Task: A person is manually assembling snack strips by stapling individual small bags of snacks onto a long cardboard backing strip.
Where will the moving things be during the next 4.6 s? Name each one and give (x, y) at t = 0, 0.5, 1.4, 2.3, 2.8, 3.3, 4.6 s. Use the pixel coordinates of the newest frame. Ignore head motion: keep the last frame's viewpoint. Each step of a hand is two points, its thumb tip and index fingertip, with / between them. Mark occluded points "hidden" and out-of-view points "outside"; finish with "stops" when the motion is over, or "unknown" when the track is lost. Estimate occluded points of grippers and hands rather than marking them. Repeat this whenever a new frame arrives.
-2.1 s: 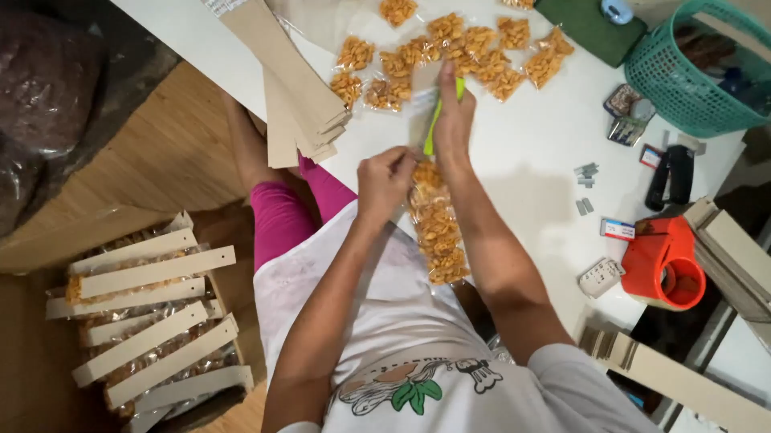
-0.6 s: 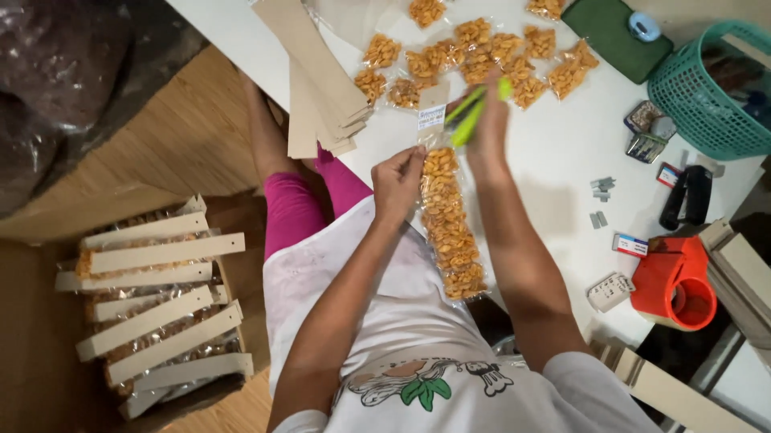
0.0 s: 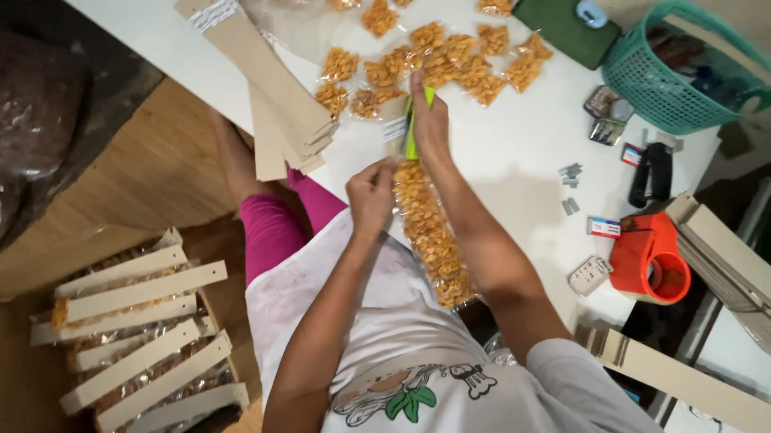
lime green stapler: (418, 120) (491, 115) (425, 154) (435, 119) (490, 182) (489, 184) (402, 135)
labelled cardboard backing strip: (419, 202) (413, 205) (416, 212) (424, 215) (71, 316) (115, 340) (115, 340)
small bag of orange snacks: (522, 72) (470, 136) (390, 175) (407, 189) (61, 362) hidden hidden
small bag of orange snacks: (366, 103) (366, 103) (366, 103) (366, 103) (366, 103) (366, 103) (371, 187)
left hand: (392, 162)/(398, 158) (376, 160)/(375, 157) (375, 158)/(381, 156) (404, 165)/(410, 167) (47, 343)/(91, 331) (247, 217)/(228, 203) (322, 133)/(321, 125)
right hand: (416, 75)/(410, 107) (479, 139)/(491, 109) (402, 176)/(409, 164) (436, 82)/(431, 96) (489, 146)/(482, 167) (484, 149)/(476, 167) (377, 161)/(380, 151)

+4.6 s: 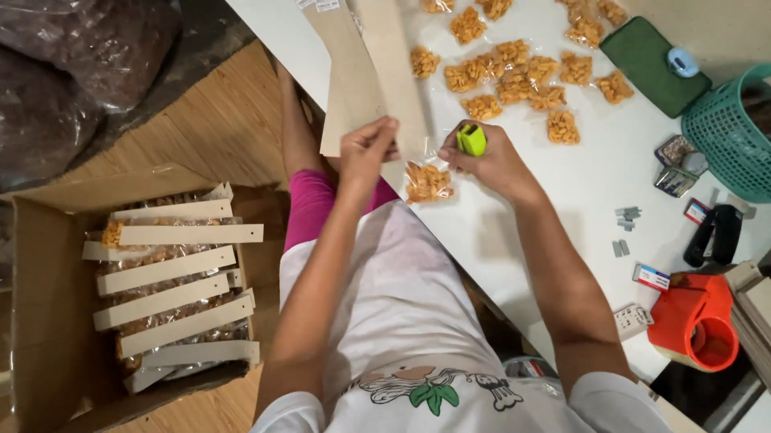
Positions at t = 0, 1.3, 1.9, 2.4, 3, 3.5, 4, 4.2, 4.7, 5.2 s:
lime green stapler: (471, 140) (483, 110) (495, 115) (479, 156) (498, 137) (490, 116) (473, 122) (478, 126) (522, 166) (493, 151)
labelled cardboard backing strip: (393, 66) (442, 78) (415, 88) (396, 81) (412, 80) (486, 79) (447, 82) (473, 77) (416, 105) (433, 103)
small bag of orange snacks: (563, 127) (563, 127) (563, 127) (563, 127) (563, 127) (563, 127) (563, 127) (563, 127) (544, 142) (452, 183)
small bag of orange snacks: (428, 183) (449, 171) (422, 175) hidden hidden hidden hidden hidden (447, 211) (450, 218)
small bag of orange snacks: (482, 107) hidden (469, 157) (439, 175) (442, 172) (451, 169) (454, 178) (453, 180) (445, 189) hidden
left hand: (394, 123)/(393, 116) (437, 152)/(439, 158) (417, 156)/(410, 150) (408, 160)/(406, 150) (423, 153)/(426, 151) (435, 160)/(438, 166) (440, 161)/(437, 187) (444, 167)/(453, 162) (425, 163)/(425, 158) (424, 166)/(432, 162)
right hand: (441, 159)/(445, 151) (502, 58)/(472, 84) (469, 102)/(477, 108) (447, 177)/(454, 149) (490, 119)/(483, 120) (514, 68)/(480, 87) (485, 75)/(475, 109) (488, 82)/(473, 106) (526, 170)/(535, 157) (466, 158)/(469, 143)

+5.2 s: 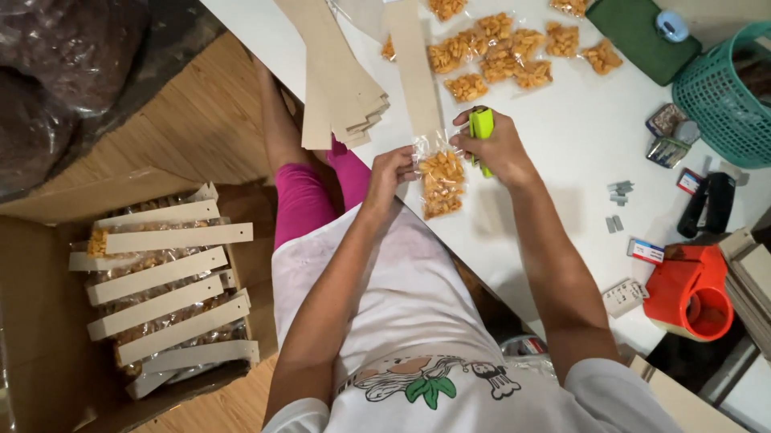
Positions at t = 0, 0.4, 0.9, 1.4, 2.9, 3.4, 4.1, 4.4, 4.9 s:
lime green stapler: (482, 132) (474, 136) (471, 118) (528, 60) (524, 158) (497, 127) (480, 117) (477, 112) (521, 70)
labelled cardboard backing strip: (417, 84) (405, 81) (454, 77) (398, 99) (393, 106) (435, 99) (458, 97) (452, 97) (412, 109)
small bag of orange snacks: (534, 75) (534, 75) (534, 75) hidden (515, 126) (470, 176) (461, 176) (459, 178) (440, 170)
small bag of orange snacks: hidden hidden hidden (511, 62) (511, 62) (511, 62) (511, 62) (511, 62) (499, 90)
left hand: (412, 153)/(420, 147) (417, 150)/(422, 154) (441, 153)/(440, 171) (415, 148)/(410, 171) (412, 154)/(414, 150) (431, 152)/(436, 145) (444, 151)/(450, 164) (444, 157)/(449, 155) (417, 149)/(420, 158)
right hand: (455, 141)/(457, 125) (444, 139)/(450, 127) (492, 72)/(487, 113) (523, 73)/(543, 48) (500, 161)/(530, 142) (467, 143)/(471, 129) (492, 70)/(478, 73) (480, 75)/(467, 97) (503, 85)/(535, 71)

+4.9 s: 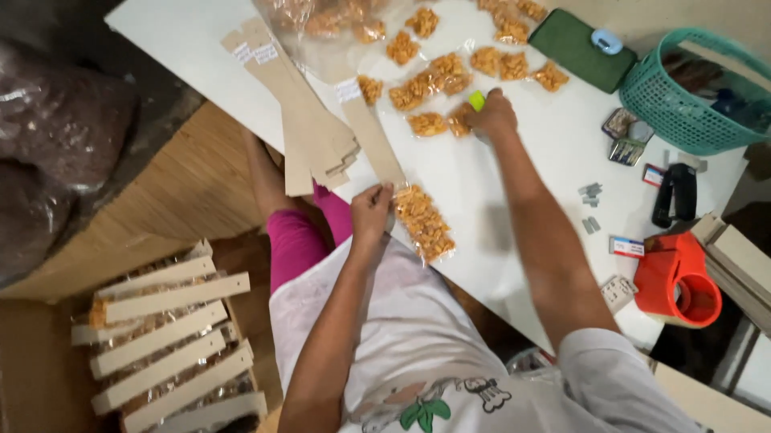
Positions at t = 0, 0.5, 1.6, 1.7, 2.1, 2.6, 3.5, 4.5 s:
lime green stapler: (477, 101) (447, 172) (432, 147) (436, 142) (449, 105) (452, 146) (428, 130) (521, 145)
labelled cardboard backing strip: (379, 150) (392, 154) (410, 153) (416, 153) (376, 166) (388, 164) (411, 156) (395, 173)
small bag of orange snacks: (461, 120) (412, 185) (424, 200) (425, 203) (408, 197) hidden hidden hidden
small bag of orange snacks: (426, 123) (426, 123) hidden hidden (422, 129) (415, 192) (423, 194) (414, 197)
left hand: (389, 185)/(394, 193) (395, 185)/(394, 176) (410, 183)/(418, 196) (410, 185)/(419, 182) (386, 183)/(390, 199) (383, 181)/(385, 175) (405, 174)/(415, 173) (389, 179)/(390, 178)
right hand: (463, 116)/(490, 100) (415, 182)/(417, 161) (436, 107)/(426, 135) (434, 108)/(424, 131) (436, 108)/(457, 102) (423, 161)/(423, 148) (423, 92)/(419, 118) (514, 155)/(517, 132)

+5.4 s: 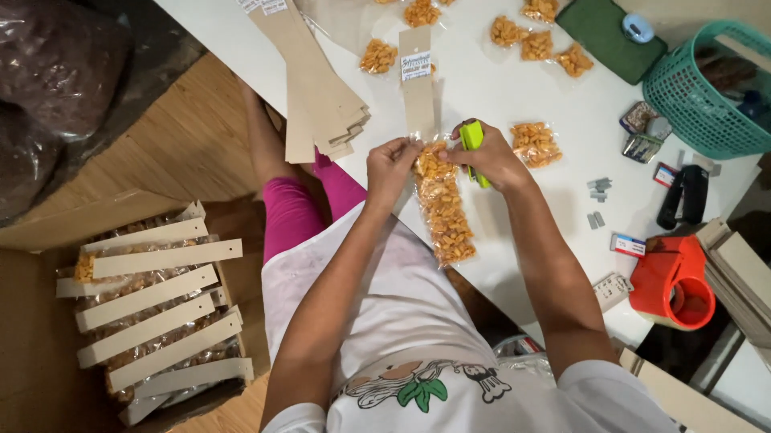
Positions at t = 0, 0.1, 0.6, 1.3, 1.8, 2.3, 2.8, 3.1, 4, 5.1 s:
lime green stapler: (473, 148) (475, 149) (486, 103) (500, 103) (544, 137) (469, 147) (503, 111) (473, 112) (486, 142) (465, 100)
labelled cardboard backing strip: (426, 144) (429, 144) (440, 143) (435, 155) (424, 170) (431, 171) (448, 171) (451, 170) (431, 185) (445, 183)
small bag of orange snacks: (434, 161) (436, 159) (447, 161) (442, 168) (431, 177) hidden hidden hidden hidden hidden
small bag of orange snacks: (530, 136) (530, 136) (530, 136) (530, 136) (506, 133) (430, 164) (450, 166) (454, 171) hidden hidden
small bag of orange snacks: (540, 152) (540, 152) (540, 152) (540, 152) (540, 152) (540, 152) (540, 152) (540, 152) (439, 172) (444, 166)
left hand: (419, 144)/(421, 142) (421, 138)/(425, 140) (431, 140)/(435, 156) (426, 146)/(430, 146) (411, 154)/(411, 153) (401, 136)/(413, 153) (439, 147)/(442, 147) (441, 149)/(448, 148) (406, 147)/(408, 143) (435, 138)/(433, 166)
right hand: (439, 158)/(452, 139) (441, 156)/(455, 139) (514, 55)/(480, 78) (474, 81)/(487, 91) (523, 140)/(525, 124) (443, 160)/(457, 105) (523, 66)/(494, 90) (486, 65)/(465, 95) (449, 163)/(450, 118) (469, 53)/(460, 89)

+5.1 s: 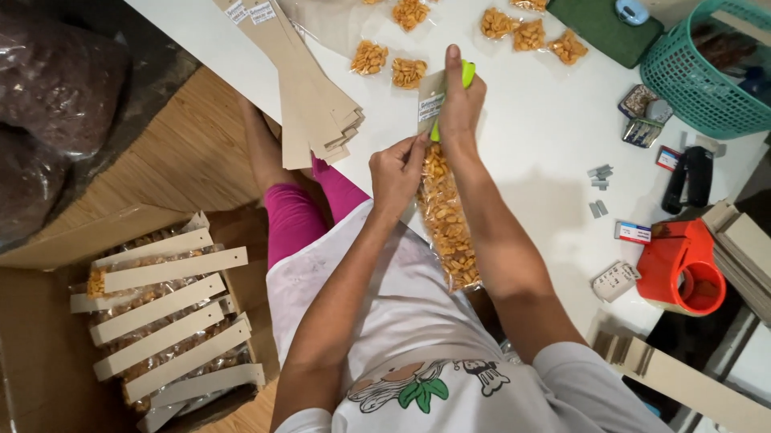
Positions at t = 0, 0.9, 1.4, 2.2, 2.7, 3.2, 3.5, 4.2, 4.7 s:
lime green stapler: (453, 96) (463, 112) (447, 148) (437, 98) (531, 161) (497, 185) (432, 135) outside outside
labelled cardboard backing strip: (440, 180) (424, 189) (430, 195) (437, 196) (190, 296) (163, 357) (163, 357) hidden hidden
small bag of orange snacks: (436, 164) (408, 170) hidden hidden hidden hidden hidden hidden hidden
small bag of orange snacks: (408, 73) (421, 126) (411, 151) (423, 162) (199, 306) hidden hidden hidden hidden
left hand: (425, 136)/(425, 164) (384, 148)/(385, 141) (393, 136)/(401, 138) (413, 142)/(409, 170) (142, 320)/(164, 358) (250, 275)/(234, 253) (298, 130)/(286, 127) (299, 107)/(292, 112) (304, 106)/(294, 110)
right hand: (453, 50)/(448, 85) (433, 129)/(437, 112) (422, 160)/(429, 151) (431, 54)/(430, 88) (543, 116)/(525, 139) (485, 152)/(482, 174) (415, 153)/(414, 145) outside outside

